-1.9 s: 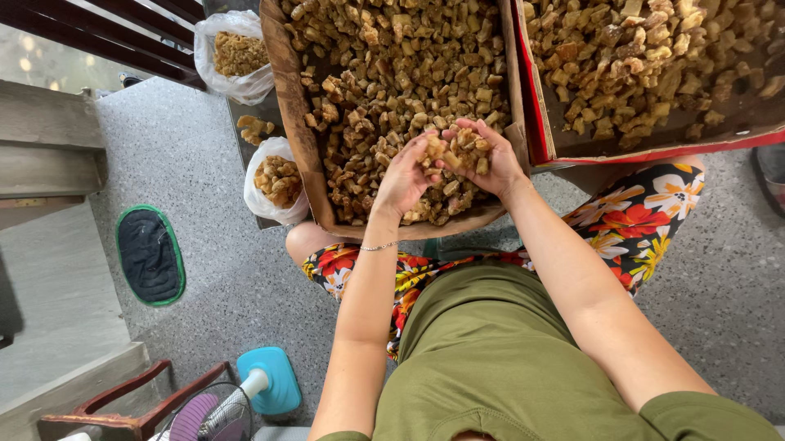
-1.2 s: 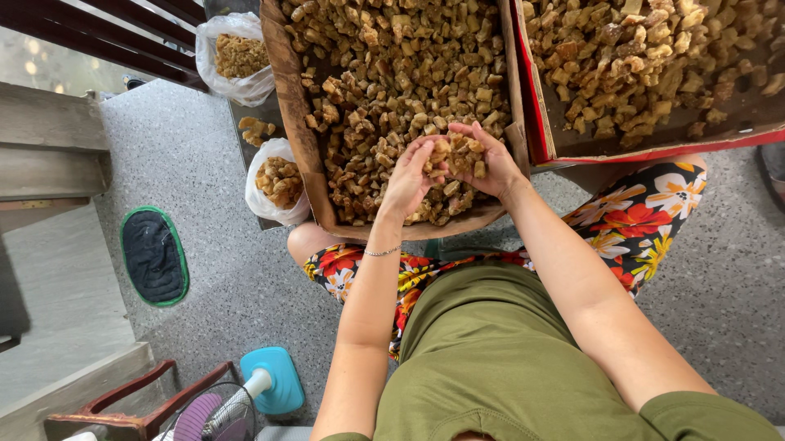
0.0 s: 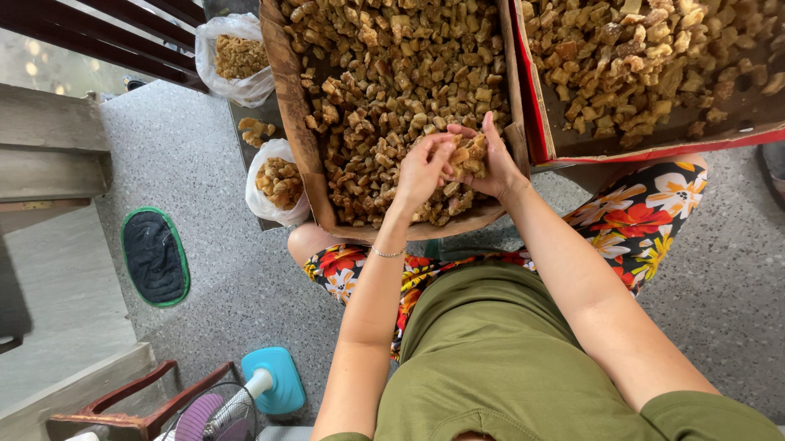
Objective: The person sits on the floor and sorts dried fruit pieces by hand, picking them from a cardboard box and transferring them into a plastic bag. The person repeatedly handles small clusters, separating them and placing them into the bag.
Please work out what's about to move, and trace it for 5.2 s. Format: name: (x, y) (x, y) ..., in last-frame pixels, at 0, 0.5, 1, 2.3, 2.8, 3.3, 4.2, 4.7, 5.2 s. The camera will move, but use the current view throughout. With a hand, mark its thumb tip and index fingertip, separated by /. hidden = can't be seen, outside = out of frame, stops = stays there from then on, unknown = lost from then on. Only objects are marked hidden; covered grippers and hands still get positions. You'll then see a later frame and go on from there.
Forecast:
handful of dried fruit pieces: (470, 156) (496, 119) hidden hidden hidden hidden hidden hidden hidden
handful of dried fruit pieces: hidden hidden (437, 152) (466, 153) (465, 160) (445, 151) (440, 156) (433, 155) (442, 148)
left hand: (446, 147)/(450, 137) (405, 149)/(411, 135) (418, 147)/(428, 132) (420, 187)/(417, 161) (405, 155)/(422, 155) (429, 147)/(433, 142) (429, 154)/(434, 151) (414, 150)/(428, 143) (432, 156)/(428, 153)
right hand: (494, 113)/(451, 129) (539, 72)/(496, 84) outside (472, 120)/(461, 135) (462, 137)/(450, 131) (447, 152)/(441, 137) (437, 162)/(434, 146) (451, 148)/(442, 138) (449, 151)/(447, 139)

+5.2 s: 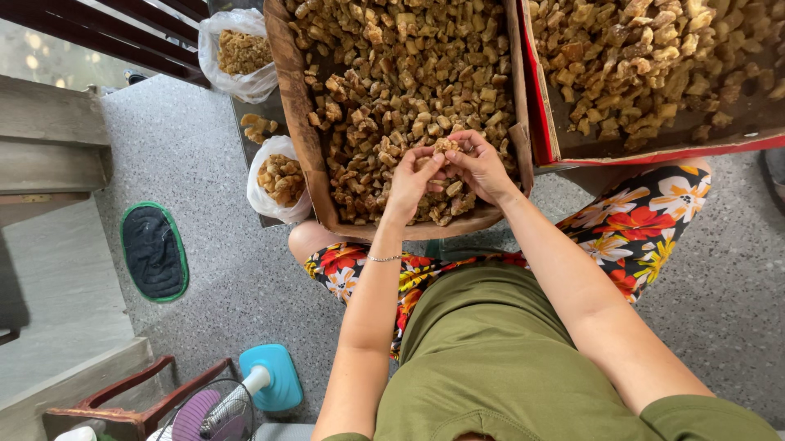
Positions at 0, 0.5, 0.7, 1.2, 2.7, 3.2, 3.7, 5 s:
handful of dried fruit pieces: (446, 148) (457, 144) (446, 151) (447, 155) (475, 152) (464, 159) (468, 161) (479, 150)
left hand: (437, 156)/(432, 152) (424, 160)/(425, 148) (435, 151)/(428, 148) (440, 156)/(437, 146) (420, 150)/(433, 140) (422, 143)/(446, 148) (440, 154)/(448, 141) (406, 168)/(406, 139)
right hand: (453, 151)/(451, 139) (465, 140)/(456, 139) (455, 151)/(446, 143) (448, 156)/(439, 149) (486, 123)/(465, 133) (464, 140)/(451, 139) (477, 127)/(454, 138) (492, 116)/(468, 124)

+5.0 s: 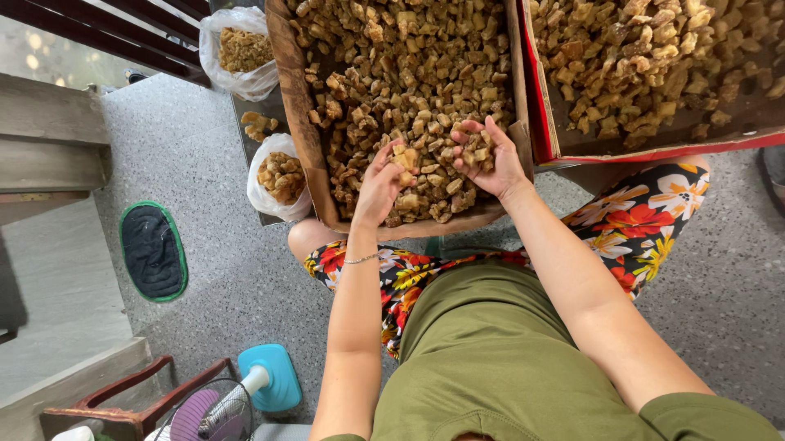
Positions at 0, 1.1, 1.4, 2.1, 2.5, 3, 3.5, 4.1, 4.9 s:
small dried fruit piece: hidden hidden hidden (428, 167) (428, 163) (286, 174) hidden hidden hidden
left hand: (404, 168)/(404, 139) (434, 148)/(434, 122) (409, 145)/(410, 128) (418, 169)/(422, 170) (417, 165)/(424, 164) (289, 177)/(286, 172) (315, 163)/(312, 154) (394, 160)/(391, 137) (470, 166)/(481, 123)
right hand: (491, 115)/(466, 123) (484, 120)/(450, 127) (485, 119)/(457, 123) (498, 114)/(466, 115) (499, 114)/(467, 118) (507, 114)/(481, 118) (493, 118)/(472, 121) (492, 121)/(471, 117) (508, 114)/(469, 117)

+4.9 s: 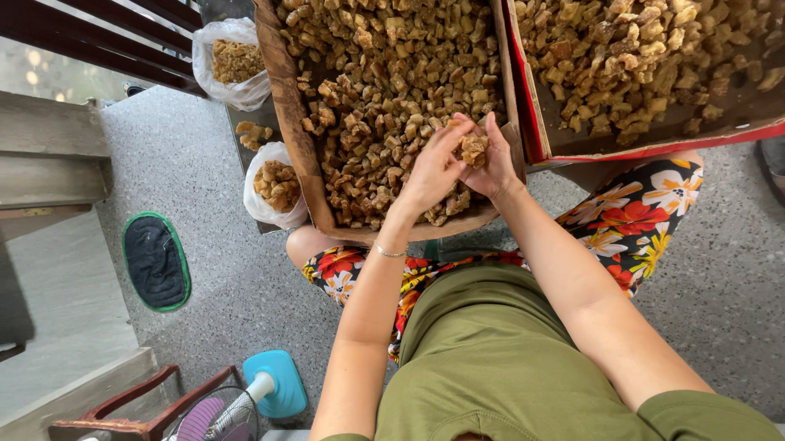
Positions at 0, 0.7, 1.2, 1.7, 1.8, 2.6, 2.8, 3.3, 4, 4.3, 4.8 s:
handful of dried fruit pieces: (473, 148) (466, 142) (468, 141) (543, 85) (615, 43) hidden hidden hidden hidden hidden hidden
handful of dried fruit pieces: hidden hidden hidden hidden hidden (410, 184) (426, 167) (453, 150) (454, 153) (452, 162) (457, 159)
left hand: (459, 166)/(468, 123) (447, 150)/(433, 111) (427, 157)/(422, 126) (451, 202)/(419, 157) (450, 202)/(419, 158) (418, 192)/(414, 162) (429, 176)/(426, 143) (405, 137)/(417, 137) (400, 141)/(413, 131) (430, 144)/(443, 131) (424, 159)/(428, 129)
right hand: (495, 114)/(457, 118) (485, 119)/(457, 112) (492, 115)/(463, 112) (592, 55)/(550, 60) (675, 12)/(625, 12) (466, 121)/(452, 114) (474, 125)/(449, 120) (491, 115)/(449, 119) (465, 126)/(456, 131) (477, 123)/(445, 133) (474, 125)/(442, 129)

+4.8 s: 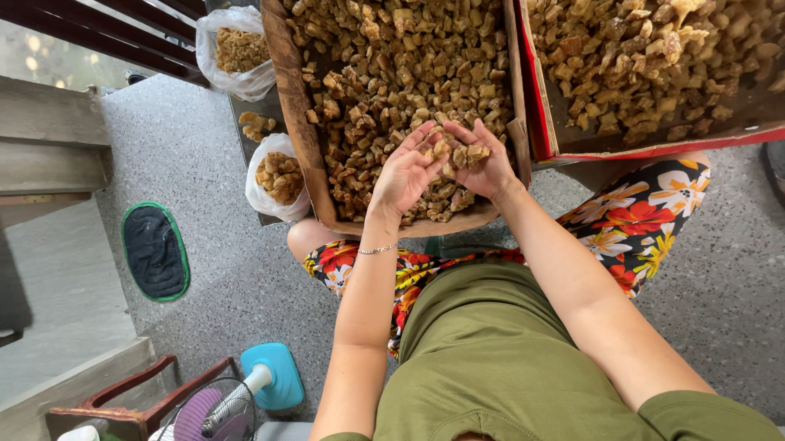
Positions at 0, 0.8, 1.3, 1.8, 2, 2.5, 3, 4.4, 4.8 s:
handful of dried fruit pieces: (461, 156) (462, 160) (471, 145) (709, 36) hidden hidden hidden hidden hidden
handful of dried fruit pieces: hidden hidden hidden hidden (456, 188) (432, 150) (438, 153) (454, 150) (466, 148)
left hand: (427, 156)/(433, 125) (446, 136)/(460, 126) (441, 173)/(432, 147) (461, 211)/(460, 183) (458, 194)/(451, 180) (414, 154)/(424, 151) (432, 158)/(423, 142) (422, 151)/(435, 149) (449, 157)/(451, 140)
right hand: (479, 121)/(446, 125) (478, 119)/(443, 127) (495, 110)/(471, 122) (761, 6)/outside (691, 21)/(731, 0) (446, 140)/(435, 129) (432, 169)/(435, 143) (466, 134)/(456, 139) (478, 127)/(467, 130)

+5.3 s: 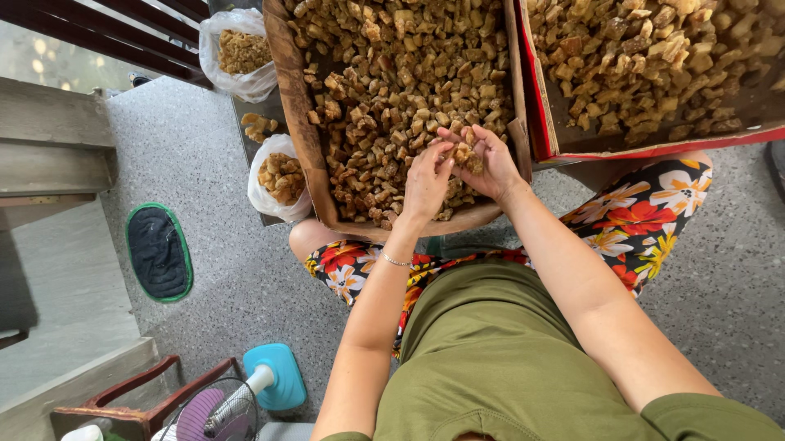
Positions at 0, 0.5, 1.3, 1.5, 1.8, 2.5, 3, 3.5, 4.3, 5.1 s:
handful of dried fruit pieces: (467, 152) (451, 146) (447, 147) (445, 150) (451, 158) (462, 160) (461, 161) (476, 158) hidden hidden
left hand: (452, 162)/(449, 143) (439, 154)/(429, 135) (443, 153)/(435, 144) (428, 146)/(431, 151) (417, 145)/(429, 155) (434, 144)/(443, 143) (438, 157)/(442, 142) (442, 173)/(428, 142) (435, 189)/(431, 152) (418, 147)/(424, 137)
right hand: (476, 125)/(467, 134) (453, 146)/(449, 136) (456, 141)/(450, 141) (454, 146)/(447, 143) (454, 146)/(443, 140) (492, 116)/(448, 128) (485, 117)/(440, 130) (477, 121)/(457, 113) (510, 87)/(509, 79) (487, 116)/(448, 123)

